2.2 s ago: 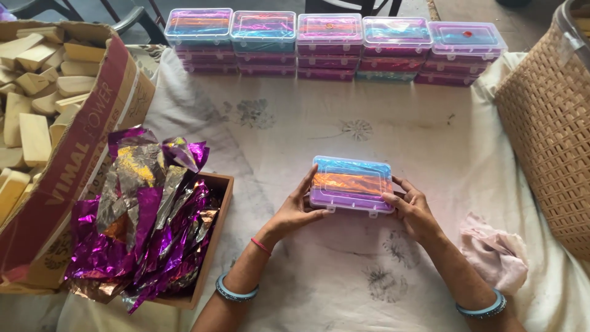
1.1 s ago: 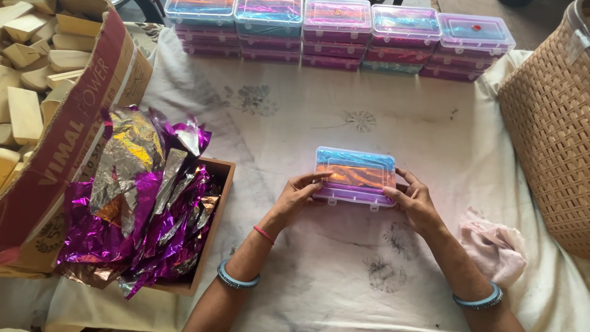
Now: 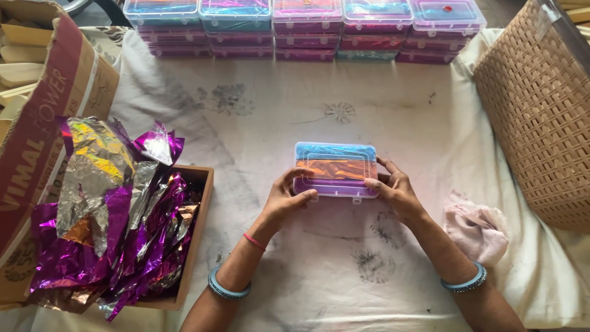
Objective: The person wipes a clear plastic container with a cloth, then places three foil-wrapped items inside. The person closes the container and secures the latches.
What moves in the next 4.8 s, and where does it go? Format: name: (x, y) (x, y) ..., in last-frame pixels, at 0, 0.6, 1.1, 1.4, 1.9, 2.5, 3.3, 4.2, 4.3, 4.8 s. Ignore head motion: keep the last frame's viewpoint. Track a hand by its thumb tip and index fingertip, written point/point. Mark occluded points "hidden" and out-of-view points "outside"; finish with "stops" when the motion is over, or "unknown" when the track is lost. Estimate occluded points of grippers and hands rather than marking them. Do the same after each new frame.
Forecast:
left hand: (316, 193)/(313, 175) (315, 194)/(311, 175) (311, 190)/(307, 171) (306, 184)/(303, 166) (319, 188)/(308, 159) (325, 192)/(316, 164) (325, 191)/(317, 166) stops
right hand: (369, 181)/(372, 157) (367, 187)/(362, 166) (366, 199)/(364, 159) (388, 172)/(368, 156) (380, 174)/(371, 162) (374, 176)/(370, 162) (367, 177)/(364, 171) (372, 173)/(368, 169) (376, 170)/(367, 171) (369, 175)/(364, 170)

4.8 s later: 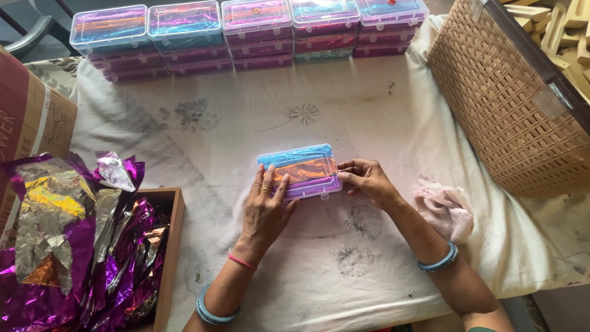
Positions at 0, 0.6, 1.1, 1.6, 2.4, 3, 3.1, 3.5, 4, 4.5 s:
left hand: (298, 201)/(286, 176) (290, 207)/(284, 178) (286, 210)/(286, 181) (286, 210)/(284, 183) (264, 189)/(265, 171) (261, 188)/(261, 173) (263, 191)/(262, 173) (267, 195)/(267, 179) (270, 196)/(266, 181) (286, 208)/(267, 177)
right hand: (340, 174)/(335, 170) (342, 181)/(338, 172) (342, 183)/(338, 172) (340, 182)/(335, 174) (334, 186)/(336, 162) (319, 199)/(314, 178) (319, 199)/(312, 179) (327, 198)/(319, 179) (332, 187)/(328, 168) (331, 194)/(331, 159)

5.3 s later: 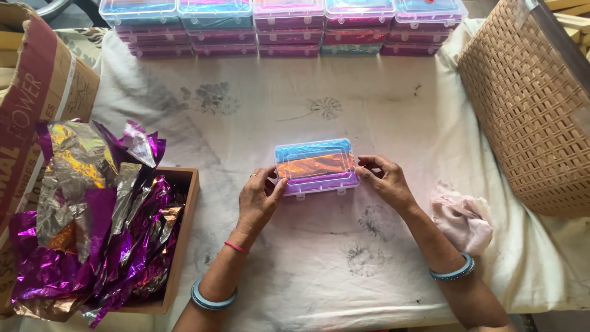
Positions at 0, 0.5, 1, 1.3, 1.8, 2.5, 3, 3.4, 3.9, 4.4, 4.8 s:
left hand: (286, 180)/(279, 169) (284, 183)/(278, 159) (279, 176)/(274, 147) (293, 190)/(288, 164) (297, 186)/(293, 164) (299, 185)/(294, 170) (297, 182)/(295, 172) (297, 181)/(294, 170) (303, 179)/(290, 162) (302, 176)/(286, 158) (277, 163)/(296, 165)
right hand: (359, 170)/(359, 161) (357, 176)/(352, 160) (350, 190)/(356, 153) (355, 188)/(349, 165) (345, 192)/(342, 175) (350, 178)/(345, 180) (349, 179)/(344, 180) (350, 178)/(345, 180) (310, 194)/(316, 162) (307, 198)/(305, 169) (307, 192)/(306, 170)

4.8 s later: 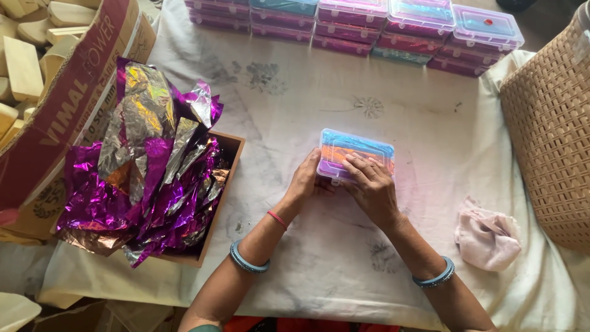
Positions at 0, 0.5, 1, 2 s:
left hand: (315, 151)/(331, 156) (327, 165)/(326, 155) (319, 158)/(321, 148) (316, 156)/(314, 147)
right hand: (342, 183)/(345, 161) (382, 160)/(400, 143) (379, 166)/(378, 157) (377, 168)/(375, 156)

